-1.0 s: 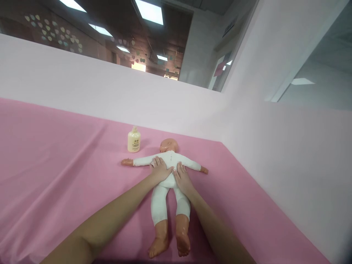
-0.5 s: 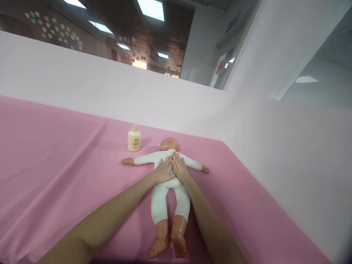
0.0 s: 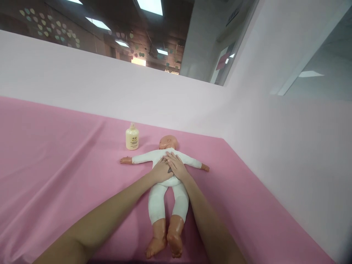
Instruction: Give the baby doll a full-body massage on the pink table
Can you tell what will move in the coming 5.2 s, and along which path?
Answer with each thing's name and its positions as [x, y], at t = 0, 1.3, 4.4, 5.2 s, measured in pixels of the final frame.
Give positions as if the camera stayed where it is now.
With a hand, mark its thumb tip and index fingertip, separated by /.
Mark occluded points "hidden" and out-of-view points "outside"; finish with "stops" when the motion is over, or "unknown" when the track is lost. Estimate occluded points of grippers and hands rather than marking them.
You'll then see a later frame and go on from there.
left hand: [172, 171]/[177, 159] [161, 160]/[160, 152] [168, 163]/[168, 163] [169, 158]/[169, 158]
right hand: [169, 159]/[163, 156] [187, 162]/[188, 156] [169, 161]/[165, 161] [172, 160]/[170, 159]

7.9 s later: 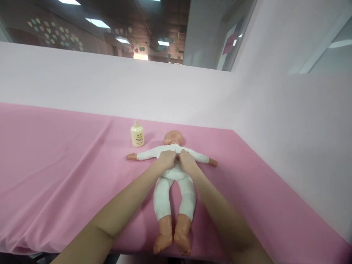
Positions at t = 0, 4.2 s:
left hand: [174, 161]/[175, 159] [167, 152]/[167, 150]
right hand: [181, 157]/[178, 160] [182, 154]/[179, 151]

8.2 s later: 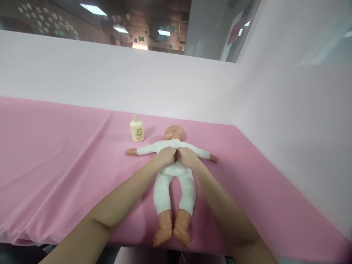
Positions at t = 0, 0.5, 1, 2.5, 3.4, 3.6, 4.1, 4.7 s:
right hand: [177, 153]/[174, 153] [180, 153]/[175, 155] [179, 151]/[174, 151] [180, 149]/[177, 150] [180, 150]/[177, 148] stops

